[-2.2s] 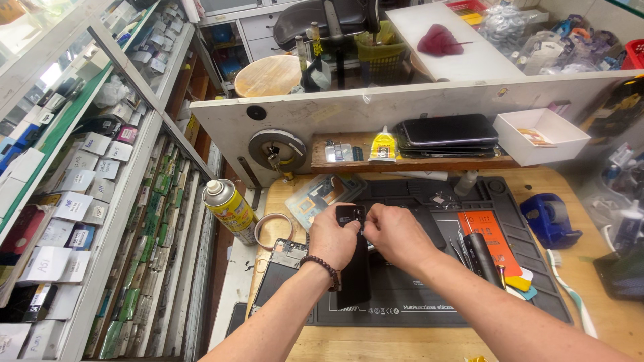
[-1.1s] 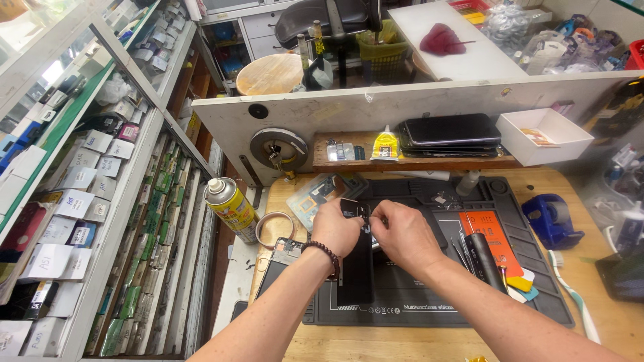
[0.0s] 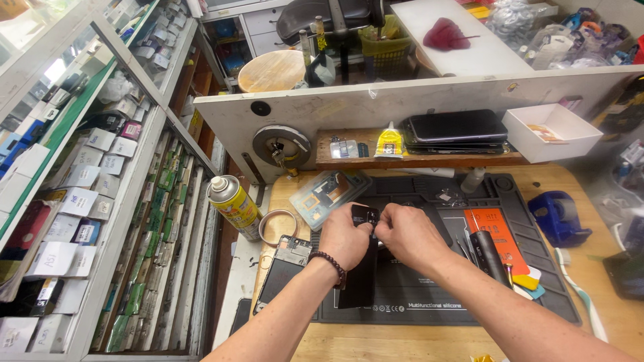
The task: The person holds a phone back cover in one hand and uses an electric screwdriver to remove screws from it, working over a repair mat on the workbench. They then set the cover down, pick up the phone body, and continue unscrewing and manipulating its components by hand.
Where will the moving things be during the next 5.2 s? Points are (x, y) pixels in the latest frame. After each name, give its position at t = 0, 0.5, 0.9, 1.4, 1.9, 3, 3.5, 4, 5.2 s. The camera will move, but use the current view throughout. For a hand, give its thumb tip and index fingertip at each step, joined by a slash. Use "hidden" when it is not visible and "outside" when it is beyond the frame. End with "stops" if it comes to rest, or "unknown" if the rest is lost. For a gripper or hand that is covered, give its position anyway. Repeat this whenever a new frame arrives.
black phone back cover: (361, 260) (359, 258) (361, 264) (360, 260) (371, 262) (377, 267) (376, 259) (377, 258) (379, 264)
left hand: (370, 224)/(369, 215) (368, 221)/(367, 210) (371, 224)/(371, 217) (372, 225)/(370, 216) (385, 227)/(379, 220) (393, 233)/(391, 226) stops
right hand: (379, 224)/(389, 228) (379, 223)/(381, 222) (383, 226)/(392, 225) (386, 222)/(385, 217) (401, 218)/(405, 219) (404, 228)/(409, 231) (414, 210)/(418, 211) (403, 222)/(403, 221) (405, 221)/(409, 224)

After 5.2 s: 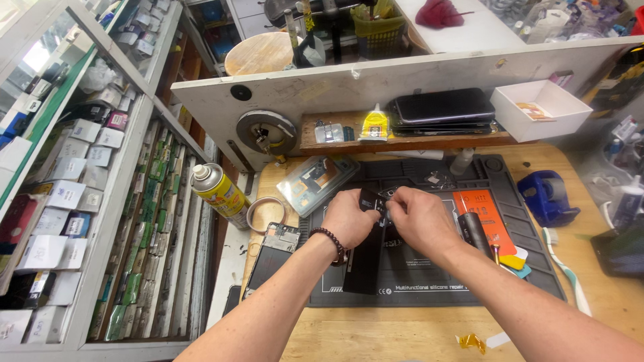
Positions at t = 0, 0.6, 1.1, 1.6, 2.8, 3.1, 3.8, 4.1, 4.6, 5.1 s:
black phone back cover: (366, 246) (384, 272) stops
black cylindrical electric screwdriver: (475, 236) (475, 236) (490, 247) (494, 252) (275, 270) (284, 267) (287, 258) (279, 271) stops
left hand: (378, 213)/(377, 207) (400, 264)/(408, 240) (444, 233)/(444, 226) (467, 214)/(460, 212) (309, 206)/(318, 209) (311, 204)/(319, 215) (298, 205)/(308, 215) (299, 206)/(305, 220) (296, 199)/(305, 205) (309, 209)/(309, 207)
right hand: (391, 203)/(395, 206) (477, 196)/(471, 190) (468, 194)/(466, 197) (476, 193)/(471, 199) (305, 180)/(307, 191) (307, 186)/(306, 199) (292, 187)/(291, 199) (310, 193)/(304, 193) (309, 199)/(304, 191) (315, 202)/(316, 198)

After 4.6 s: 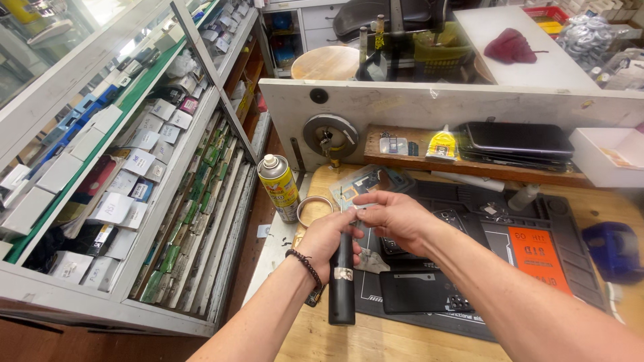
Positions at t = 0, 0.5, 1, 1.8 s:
left hand: (352, 210)/(358, 219) (363, 223)/(361, 221) stops
right hand: (363, 213)/(358, 204) (368, 218)/(368, 214) stops

